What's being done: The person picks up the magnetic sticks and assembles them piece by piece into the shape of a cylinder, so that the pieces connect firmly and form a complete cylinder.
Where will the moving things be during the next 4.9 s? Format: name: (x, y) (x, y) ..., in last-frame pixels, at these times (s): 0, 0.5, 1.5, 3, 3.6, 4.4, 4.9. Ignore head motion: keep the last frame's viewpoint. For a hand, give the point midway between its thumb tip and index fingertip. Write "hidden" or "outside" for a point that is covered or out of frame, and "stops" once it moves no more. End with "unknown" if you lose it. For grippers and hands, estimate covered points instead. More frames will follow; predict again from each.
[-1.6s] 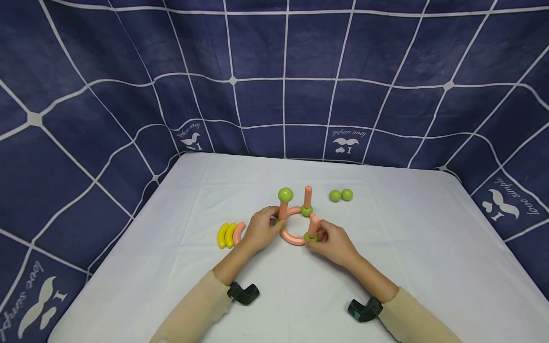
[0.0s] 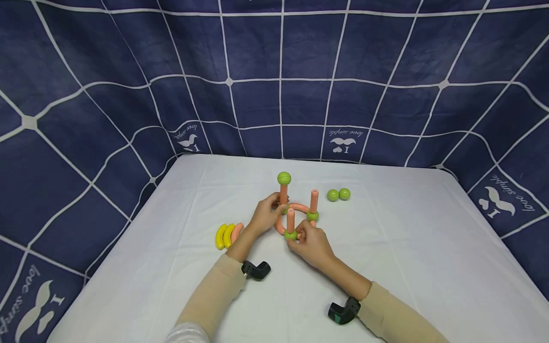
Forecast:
green magnetic ball: (344, 193) (344, 193) (344, 193) (352, 193) (347, 196) (301, 201) (292, 207)
right hand: (290, 241) (290, 241) (334, 215) (351, 195) (345, 197) (298, 205) (287, 211)

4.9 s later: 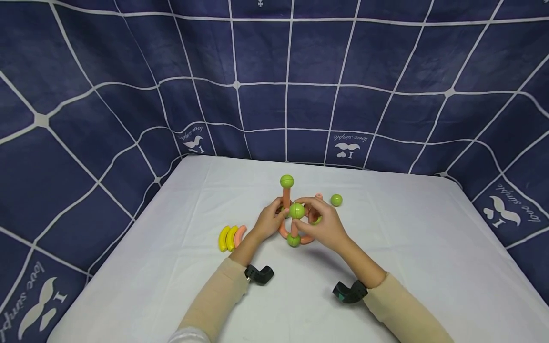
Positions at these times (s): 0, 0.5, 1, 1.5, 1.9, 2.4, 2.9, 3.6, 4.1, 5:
pink curved magnetic stick: (238, 235) (238, 235) (238, 235) (238, 235) (240, 233) (243, 229) (248, 229) (274, 195) (279, 190) (284, 193)
left hand: (288, 206) (288, 207) (288, 208) (284, 212) (266, 220) (240, 230) (243, 233) (273, 195) (279, 189) (283, 189)
right hand: (292, 214) (293, 220) (293, 242) stops

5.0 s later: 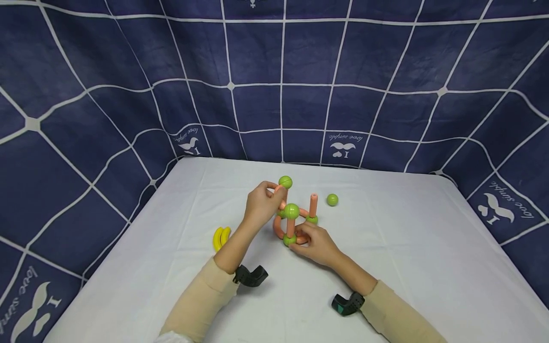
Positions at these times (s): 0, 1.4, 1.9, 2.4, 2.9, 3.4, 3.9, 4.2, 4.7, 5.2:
pink and green magnetic ring structure: (294, 221) (294, 219) (295, 218) (295, 216) (294, 212) stops
green magnetic ball: (292, 212) (292, 212) (291, 212) (284, 207) (278, 198) (273, 192) stops
pink curved magnetic stick: (279, 193) (278, 195) (278, 196) (278, 190) (283, 182) (286, 178) stops
left hand: (278, 189) (288, 238) (291, 241) (284, 235) (276, 226) (272, 219) stops
right hand: (288, 243) (311, 219) (306, 218) (307, 223) (306, 230) (300, 237) (303, 238) (322, 221) (339, 203) (333, 200)

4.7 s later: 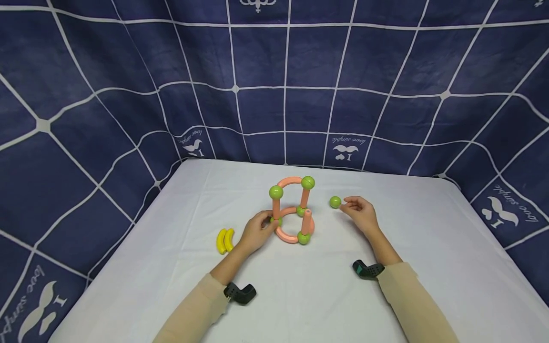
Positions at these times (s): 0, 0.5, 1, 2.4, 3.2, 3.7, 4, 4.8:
green magnetic ball: (335, 202) (336, 201) (338, 202) (325, 205) (311, 207) (311, 207) (311, 206) (306, 209)
right hand: (342, 205) (336, 202) (337, 204) (321, 207) (306, 211) (303, 236) (303, 241) (296, 244)

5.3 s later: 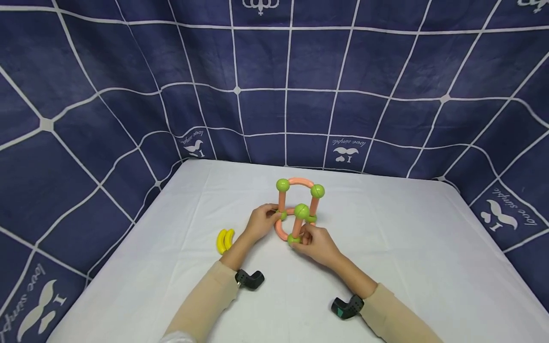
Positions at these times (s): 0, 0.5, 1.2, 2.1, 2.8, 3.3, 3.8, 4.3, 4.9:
yellow curved magnetic stick: (227, 239) (227, 239) (231, 245) (254, 223) (276, 209) (281, 203) stops
left hand: (279, 212) (270, 213) (232, 232) (256, 216) (276, 199) (278, 192) (279, 191) (280, 190) (271, 193)

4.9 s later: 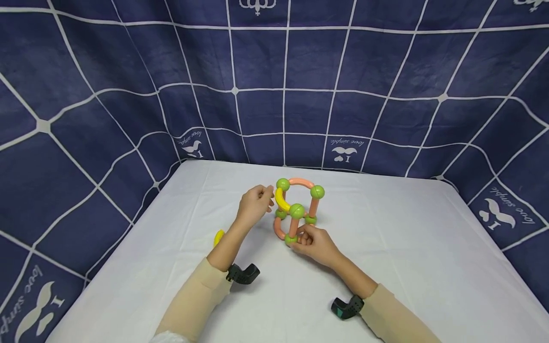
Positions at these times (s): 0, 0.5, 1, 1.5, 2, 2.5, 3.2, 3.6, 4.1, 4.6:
green magnetic ball: (283, 185) (283, 185) (283, 185) (290, 179) (299, 176) (304, 177) (316, 182) stops
green magnetic ball: (297, 211) (297, 211) (297, 212) (291, 206) (283, 198) (278, 193) (282, 183) stops
pink curved magnetic stick: (302, 181) (302, 181) (302, 181) (308, 181) (314, 184) (316, 190) (315, 198) stops
yellow curved magnetic stick: (280, 200) (280, 200) (281, 200) (281, 191) (285, 182) (287, 179) (298, 176) stops
left hand: (269, 193) (283, 232) (295, 243) (286, 232) (278, 223) (271, 223) (278, 221) (270, 222) (223, 224) (217, 238)
right hand: (290, 243) (311, 228) (306, 216) (309, 222) (308, 228) (304, 234) (298, 237) stops

